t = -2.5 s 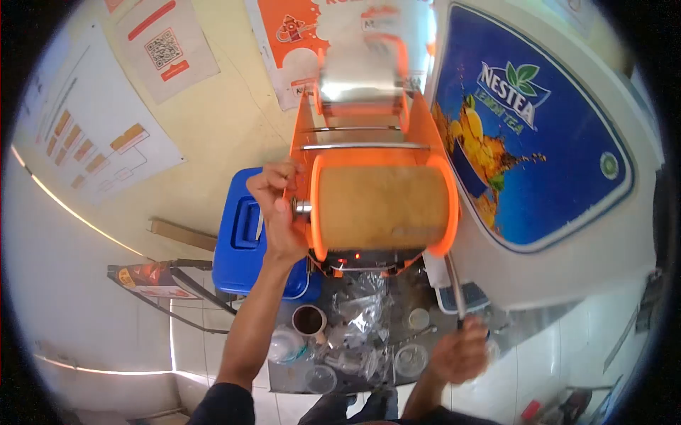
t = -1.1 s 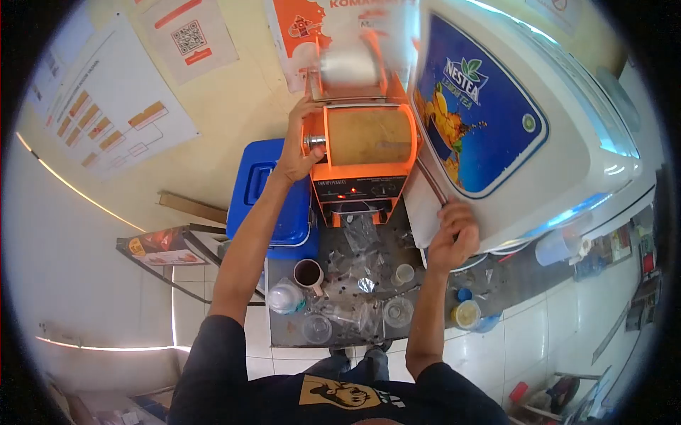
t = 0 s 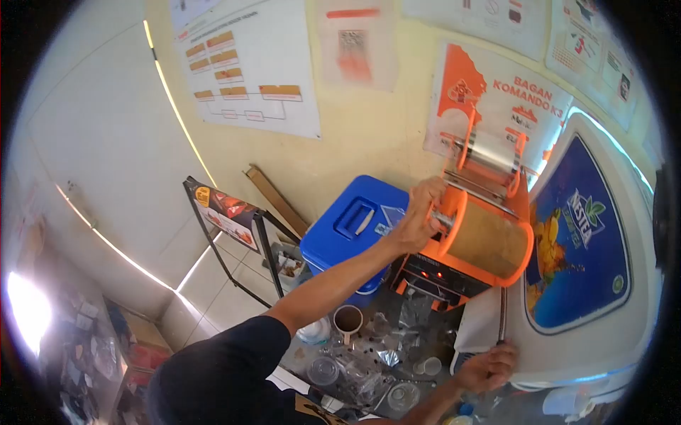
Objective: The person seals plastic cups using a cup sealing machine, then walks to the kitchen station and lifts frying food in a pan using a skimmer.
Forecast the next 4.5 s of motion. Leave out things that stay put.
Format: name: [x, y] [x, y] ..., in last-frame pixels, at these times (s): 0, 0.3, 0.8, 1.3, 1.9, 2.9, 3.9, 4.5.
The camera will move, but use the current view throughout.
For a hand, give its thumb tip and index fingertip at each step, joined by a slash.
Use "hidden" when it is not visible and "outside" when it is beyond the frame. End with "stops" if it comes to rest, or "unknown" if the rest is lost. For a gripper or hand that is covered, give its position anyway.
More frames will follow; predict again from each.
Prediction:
metal sealer lever with black grip: [502, 318] [500, 316] [507, 314] [506, 324] [519, 319] [502, 318] hidden [538, 171]
left hand: [438, 223]/[439, 205] [442, 214]/[438, 199] [417, 180]/[440, 182] [424, 183]/[435, 216] [418, 172]/[448, 186] [426, 175]/[449, 182] [438, 184]/[440, 197] [438, 190]/[430, 206]
right hand: [502, 377]/[489, 369] [501, 375]/[488, 366] [513, 365]/[501, 357] [515, 376]/[498, 375] [521, 367]/[509, 361] [497, 387]/[488, 372] [575, 134]/[577, 135] [548, 112]/[554, 115]

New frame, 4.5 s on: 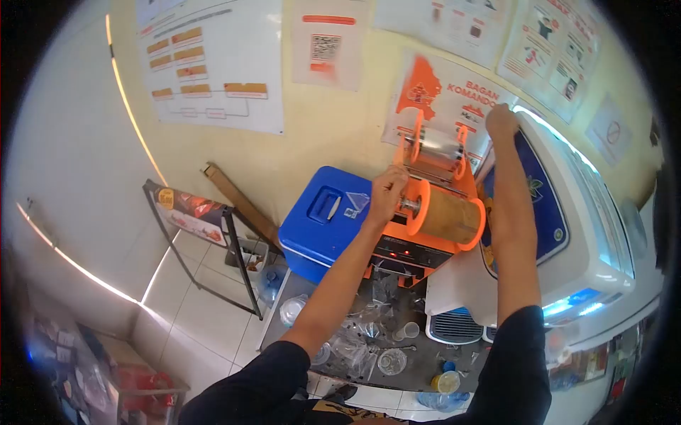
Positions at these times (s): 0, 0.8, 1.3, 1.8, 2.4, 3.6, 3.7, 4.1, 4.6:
metal sealer lever with black grip: [484, 157] [494, 182] [502, 205] [479, 275] [480, 270] [476, 279] [477, 280] [498, 255] [473, 276]

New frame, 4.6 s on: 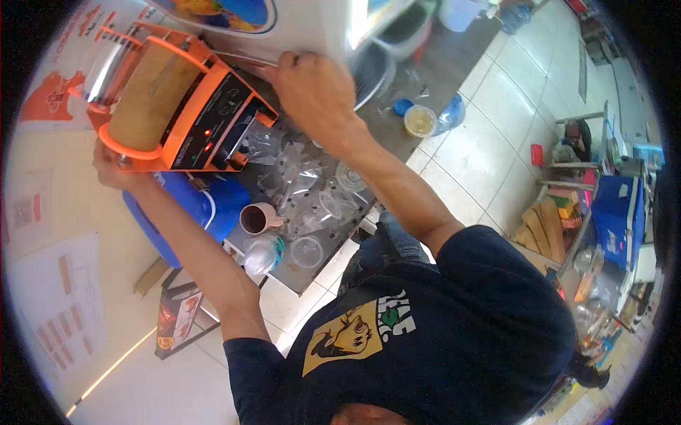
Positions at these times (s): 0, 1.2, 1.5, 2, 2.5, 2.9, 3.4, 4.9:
metal sealer lever with black grip: [249, 61] [280, 59] [281, 62] hidden hidden hidden hidden [244, 56]
left hand: [105, 142]/[105, 132] [100, 150]/[102, 131] [98, 154]/[100, 134] [100, 153]/[101, 135] [97, 151]/[101, 135] [93, 151]/[105, 133] [97, 145]/[106, 134] [93, 149]/[103, 145]
right hand: [270, 74]/[293, 72] [272, 70]/[297, 73] [272, 70]/[299, 74] [271, 69]/[299, 73] [270, 70]/[298, 74] [260, 71]/[290, 70] [270, 68]/[296, 68] [257, 63]/[282, 61]

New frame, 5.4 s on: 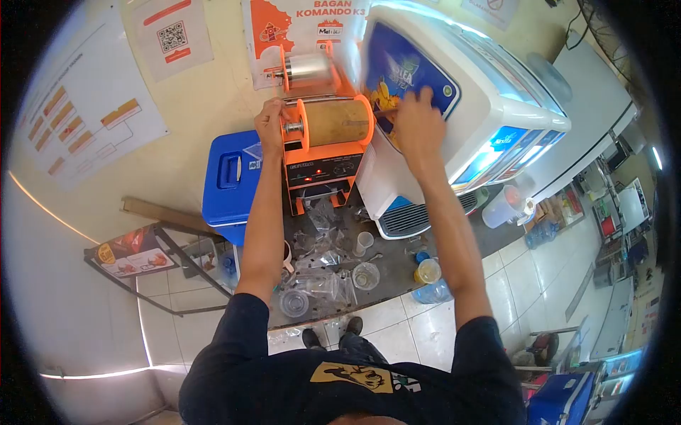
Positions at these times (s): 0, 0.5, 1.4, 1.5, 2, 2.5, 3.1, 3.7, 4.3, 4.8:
metal sealer lever with black grip: [386, 113] [365, 67] [352, 53] [352, 53] [352, 53] [352, 53] hidden hidden hidden hidden
metal sliding cup tray: [321, 191] [321, 191] [316, 197] [317, 202] [323, 216] [325, 222] [330, 224] stops
clear plastic cup of yellow drink: hidden hidden hidden [316, 185] [322, 198] [323, 205] stops
clear plastic sealing film piece: hidden hidden hidden hidden hidden hidden [345, 228] [330, 219] [327, 212] [332, 218]
left hand: [277, 102]/[287, 110] [276, 103]/[281, 110] [319, 203]/[320, 205] [320, 211]/[321, 212] [327, 232]/[328, 232] [329, 240]/[330, 239] [326, 248]/[309, 249] [319, 234]/[308, 234] [320, 217]/[319, 221] [332, 225]/[328, 225]
right hand: [401, 103]/[408, 104] [351, 28]/[356, 24] [348, 178]/[353, 166] [348, 177]/[352, 167] [352, 197]/[353, 193] [347, 205]/[351, 203] [343, 216]/[350, 217] [341, 213]/[344, 219] [345, 218]/[345, 221] [347, 220]/[350, 222]

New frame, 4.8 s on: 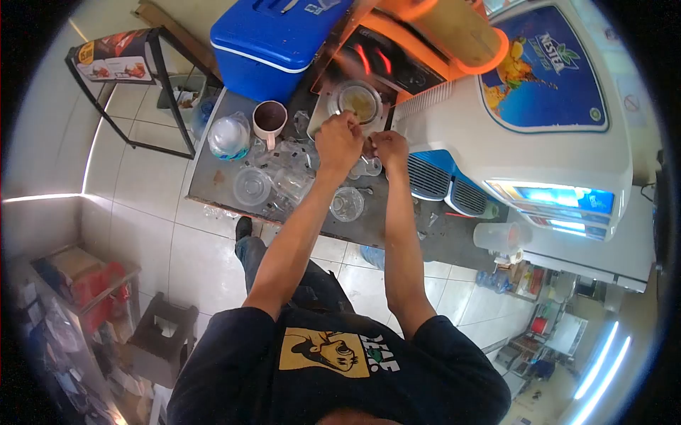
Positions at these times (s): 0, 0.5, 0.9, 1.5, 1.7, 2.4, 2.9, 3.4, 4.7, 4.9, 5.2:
clear plastic sealing film piece: [360, 119] [355, 107] [359, 108] [363, 105] [362, 108] [355, 105] [357, 102] [359, 103] [343, 114] stops
left hand: [358, 126]/[352, 123] [341, 103]/[335, 99] [337, 106]/[336, 100] [349, 107]/[347, 103] [344, 109]/[341, 101] [341, 119]/[332, 116] [344, 115]/[334, 119] [342, 118]/[336, 124] [332, 131]/[332, 120] [330, 130]/[332, 116] [327, 125]/[327, 111]
right hand: [372, 133]/[373, 138] [370, 122]/[376, 128] [375, 118]/[379, 119] [386, 109]/[387, 109] [382, 112]/[382, 112] [363, 123]/[366, 127] [366, 123]/[365, 129] [361, 124]/[359, 135] [351, 108]/[354, 106] [354, 110]/[356, 106] [351, 114]/[350, 102]

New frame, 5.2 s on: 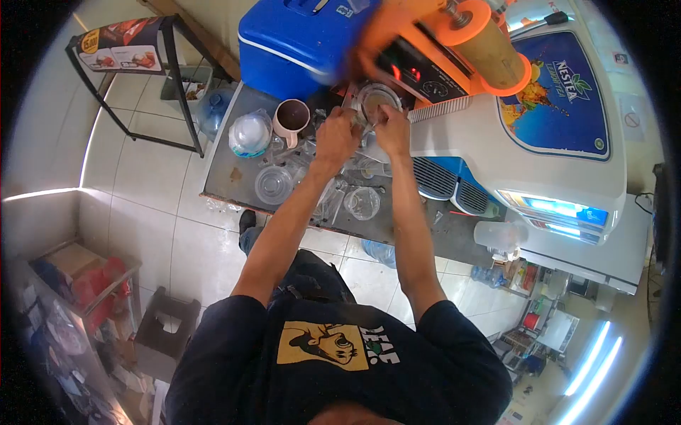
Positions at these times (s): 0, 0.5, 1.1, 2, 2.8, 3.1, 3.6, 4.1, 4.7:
metal sliding cup tray: [369, 123] [374, 125] [370, 124] [379, 95] [373, 91] [367, 94] [391, 67] [380, 88] [384, 87]
clear plastic cup of yellow drink: [379, 103] [379, 103] [374, 108] [380, 84] hidden hidden hidden hidden hidden
left hand: [355, 129]/[355, 115] [361, 114]/[351, 114] [344, 120]/[336, 121] [356, 90]/[347, 83] [338, 184]/[332, 178] [349, 193]/[346, 187] [393, 126]/[385, 116] [394, 113]/[383, 103] [392, 98]/[379, 88]
right hand: [376, 119]/[374, 106] [371, 149]/[367, 134] [391, 160]/[390, 160] [410, 117]/[408, 114] [413, 119]/[406, 108] [410, 116]/[405, 107] [554, 84]/[559, 80] [534, 30]/[542, 26] [582, 59]/[585, 50]

